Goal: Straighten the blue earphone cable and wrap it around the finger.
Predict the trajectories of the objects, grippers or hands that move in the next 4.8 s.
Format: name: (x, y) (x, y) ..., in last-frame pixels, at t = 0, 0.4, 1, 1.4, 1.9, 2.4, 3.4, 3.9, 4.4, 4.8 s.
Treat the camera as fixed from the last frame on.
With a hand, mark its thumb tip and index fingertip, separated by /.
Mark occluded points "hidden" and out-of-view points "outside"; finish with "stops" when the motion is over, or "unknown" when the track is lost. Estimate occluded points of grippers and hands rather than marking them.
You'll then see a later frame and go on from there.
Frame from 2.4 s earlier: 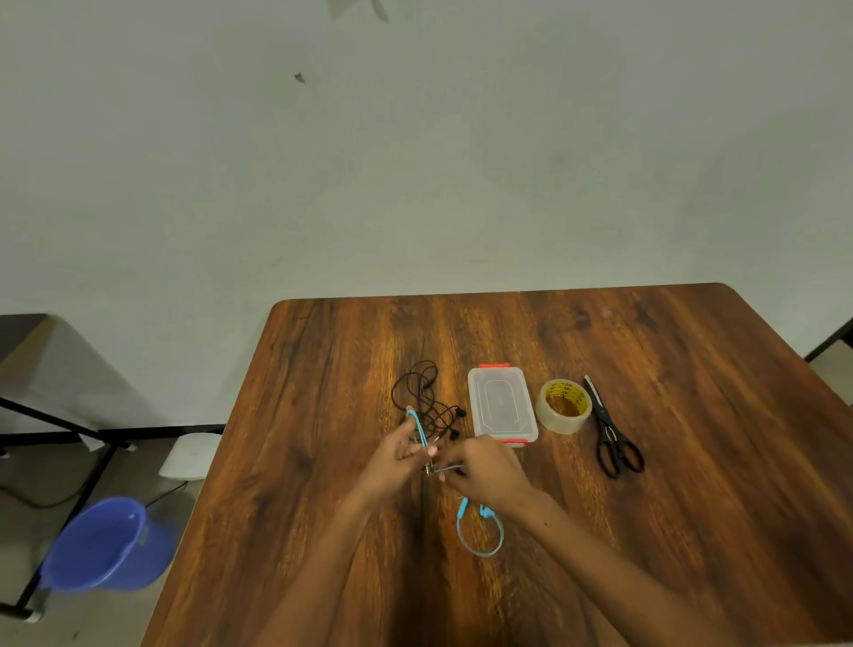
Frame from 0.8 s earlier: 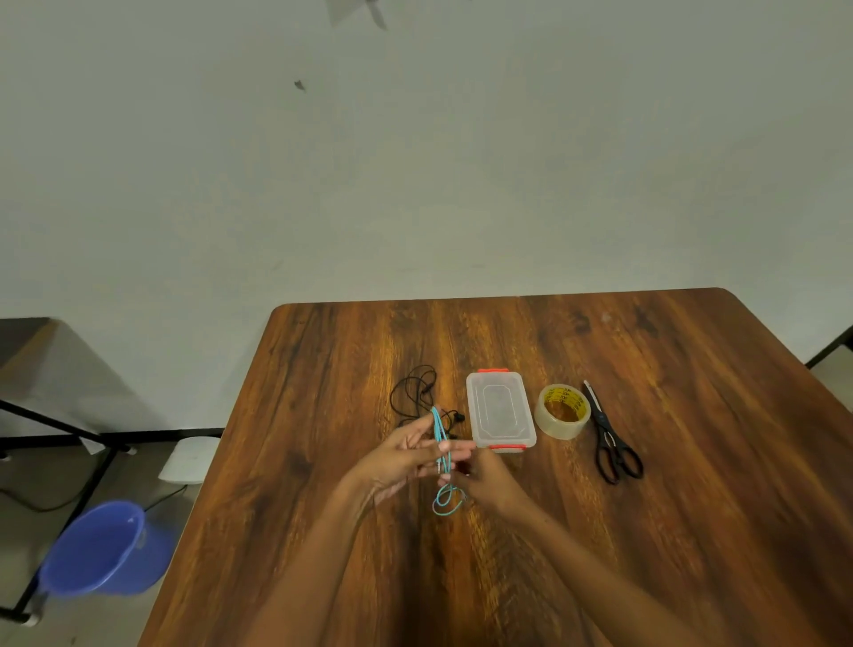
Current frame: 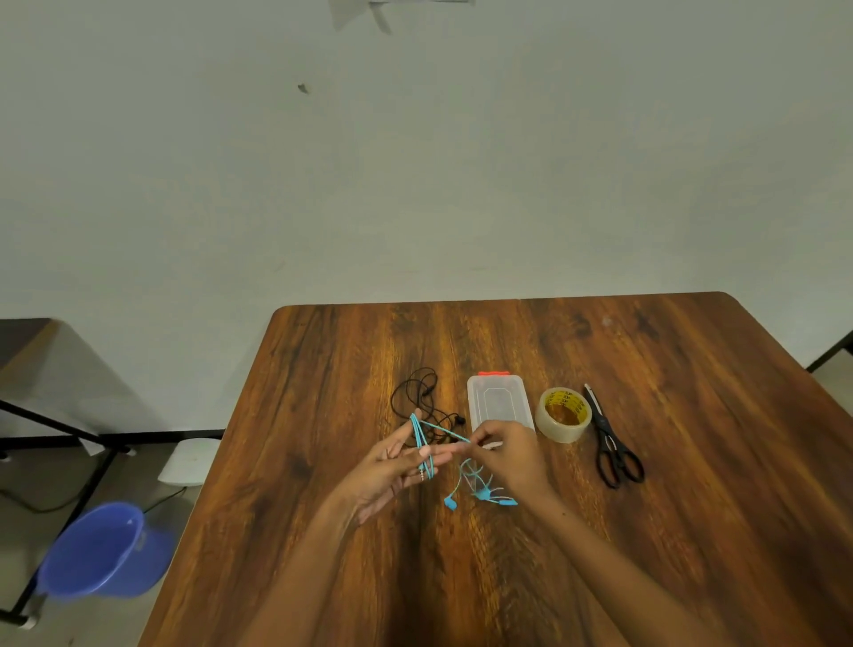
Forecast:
blue earphones: (429, 451) (422, 443) (434, 442) (445, 469) (449, 466) (420, 446) (439, 487) (438, 468) (422, 471) (430, 462)
left hand: (429, 450)/(416, 413) (423, 435)/(407, 405) (445, 460)/(444, 442) (455, 485)/(470, 457) (458, 474)/(470, 440) (433, 446)/(427, 437) (449, 489)/(468, 468) (442, 465)/(456, 437) (427, 470)/(438, 441) (434, 463)/(432, 435)
right hand: (459, 441)/(469, 448) (438, 475)/(447, 464) (442, 466)/(438, 460) (461, 418)/(451, 419) (452, 455)/(447, 458) (430, 482)/(434, 489) (454, 439)/(444, 440) (447, 448)/(440, 445) (452, 458)/(445, 446) (444, 477)/(446, 477)

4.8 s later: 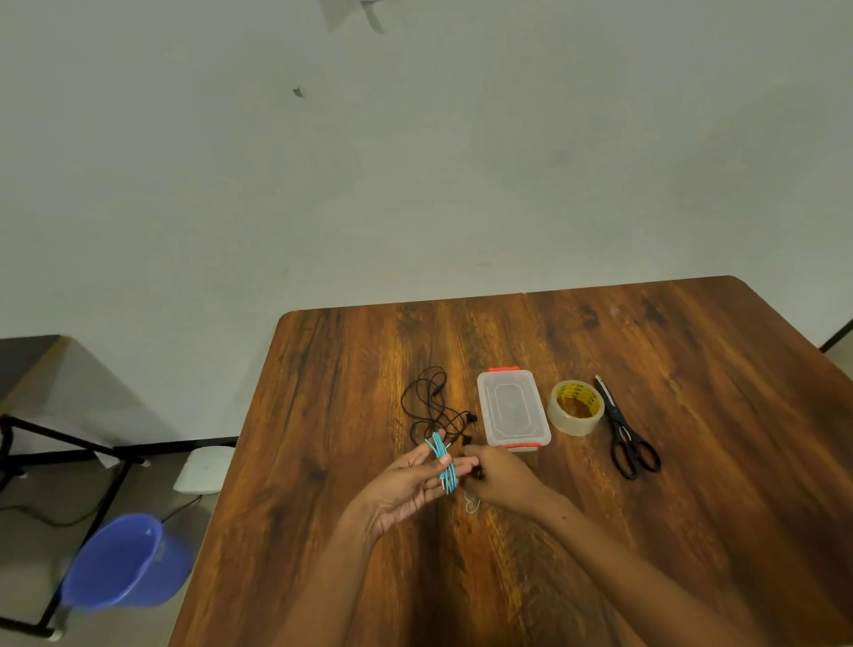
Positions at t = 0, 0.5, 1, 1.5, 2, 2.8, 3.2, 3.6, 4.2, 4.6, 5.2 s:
blue earphones: (445, 463) (438, 465) (445, 447) (430, 440) (444, 466) (453, 462) (430, 445) (451, 464) (448, 477) (453, 478) (445, 484)
left hand: (450, 464)/(446, 435) (448, 468)/(449, 433) (452, 449)/(445, 415) (437, 436)/(423, 411) (455, 479)/(460, 467) (462, 466)/(472, 433) (443, 443)/(432, 413) (459, 474)/(466, 450) (454, 475)/(469, 467) (451, 480)/(464, 473) (455, 487)/(457, 483)
right hand: (461, 477)/(462, 477) (471, 451)/(474, 444) (460, 459)/(458, 459) (458, 469)/(448, 466) (460, 472)/(462, 475) (469, 446)/(459, 449) (445, 483)/(443, 493) (450, 455)/(454, 459) (463, 460)/(454, 475) (469, 470)/(463, 462) (452, 478)/(455, 468)

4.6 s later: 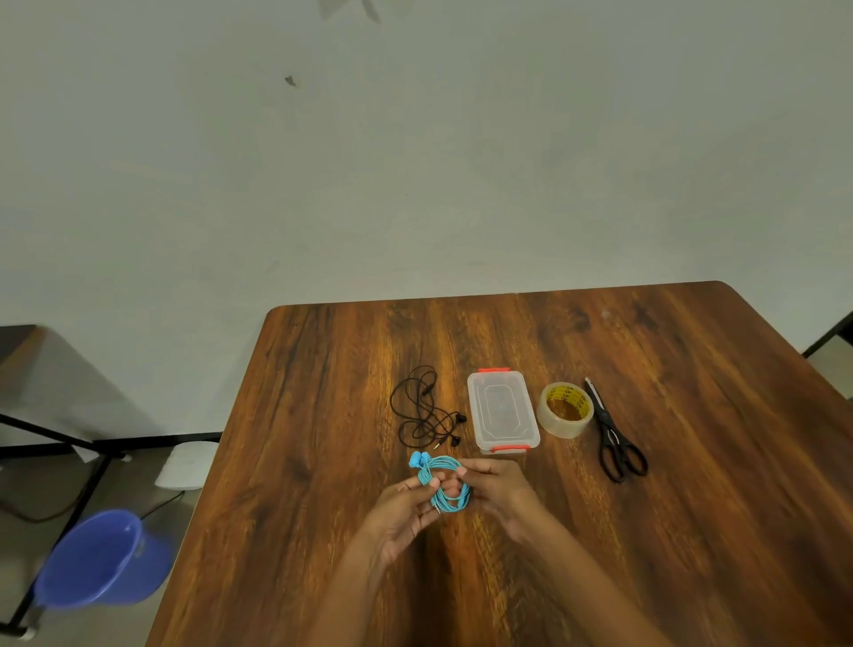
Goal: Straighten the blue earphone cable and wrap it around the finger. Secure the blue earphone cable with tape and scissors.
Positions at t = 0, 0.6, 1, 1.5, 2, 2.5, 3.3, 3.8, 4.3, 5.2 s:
blue earphones: (441, 480) (432, 487) (421, 484) (414, 478) (416, 457) (449, 444) (546, 427) (549, 434) (565, 454) (597, 473)
roll of clear tape: (565, 410) (565, 410) (565, 410) (565, 410) (565, 410) (565, 410) (575, 407) (570, 432) (582, 460) (586, 474)
left hand: (438, 483)/(452, 475) (442, 490)/(445, 485) (433, 494)/(441, 485) (428, 491)/(438, 487) (427, 461)/(438, 451) (461, 446)/(469, 443) (551, 422)/(555, 424) (555, 429)/(560, 429) (570, 454)/(575, 465) (589, 475)/(582, 460)
right hand: (457, 473)/(451, 465) (440, 481)/(443, 470) (428, 487)/(426, 475) (425, 489)/(425, 477) (431, 468)/(424, 451) (463, 455)/(469, 450) (586, 455)/(571, 443) (582, 443)/(577, 434) (585, 463)/(582, 453) (587, 485)/(581, 475)

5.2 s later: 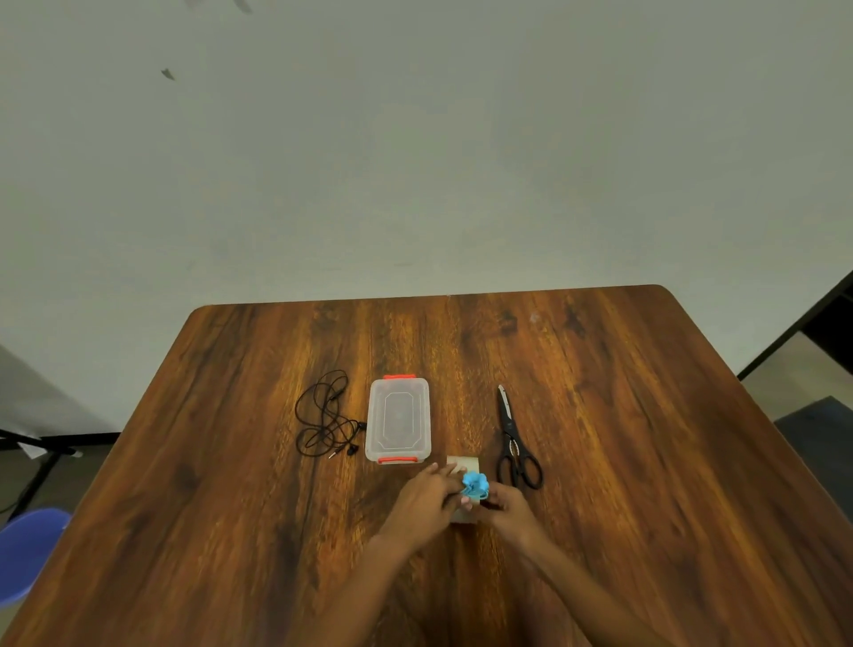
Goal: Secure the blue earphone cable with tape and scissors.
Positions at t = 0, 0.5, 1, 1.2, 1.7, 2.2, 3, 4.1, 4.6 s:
blue earphones: (473, 488) (475, 494) (476, 502) (476, 501) (470, 506) (474, 499) (476, 497) (436, 440) (436, 444)
roll of clear tape: (462, 488) (464, 491) (464, 493) (463, 490) (462, 477) (460, 475) (459, 468) (486, 473) (469, 486)
left hand: (462, 490)/(463, 473) (464, 497)/(466, 477) (461, 502)/(465, 479) (459, 499)/(466, 473) (456, 501)/(464, 468) (461, 495)/(466, 467) (466, 497)/(464, 492) (438, 440)/(449, 435) (437, 442)/(450, 438)
right hand: (460, 501)/(461, 489) (471, 462)/(468, 451) (471, 464)/(466, 465) (474, 457)/(471, 463) (484, 449)/(483, 456) (478, 454)/(477, 463) (478, 443)/(479, 452) (494, 437)/(496, 448) (474, 442)/(477, 452)

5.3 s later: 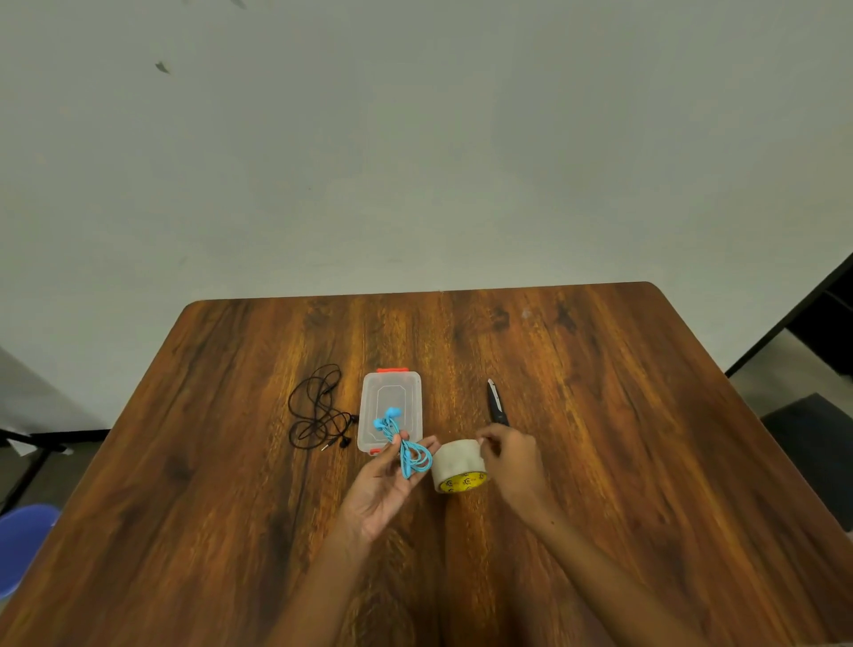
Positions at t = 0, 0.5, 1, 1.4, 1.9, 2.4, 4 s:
black-handled scissors: (497, 412) (503, 430) (509, 426) (503, 451) (495, 523) (472, 523) (474, 499)
right hand: (485, 438)/(475, 434) (504, 460)/(519, 457) (508, 435)/(504, 445) (523, 447)/(494, 496) (536, 516)/(495, 581) (506, 520)/(461, 577) (504, 493)/(467, 554)

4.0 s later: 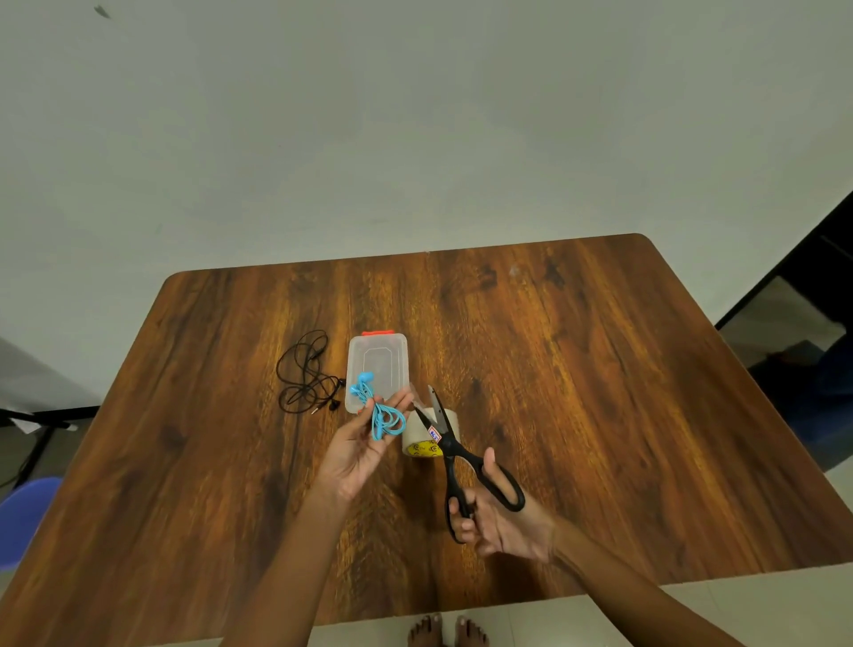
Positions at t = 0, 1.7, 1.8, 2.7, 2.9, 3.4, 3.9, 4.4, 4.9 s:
blue earphones: (377, 407) (375, 407) (375, 406) (371, 397) (365, 393) (366, 401) (381, 414) stops
roll of clear tape: (431, 432) (432, 440) (436, 443) (436, 449) (436, 444) (462, 393) (434, 396) stops
black-handled scissors: (454, 452) hidden (479, 391) (503, 394) stops
cut piece of clear tape: hidden hidden hidden hidden hidden hidden (416, 396) (408, 394) (395, 399)
left hand: (379, 404)/(392, 396) (397, 411)/(395, 393) (381, 408)/(386, 393) (371, 399)/(382, 385) (367, 393)/(377, 378) (366, 400)/(380, 384) (390, 406)/(400, 404) (377, 408)/(392, 399) (381, 410)/(394, 401)

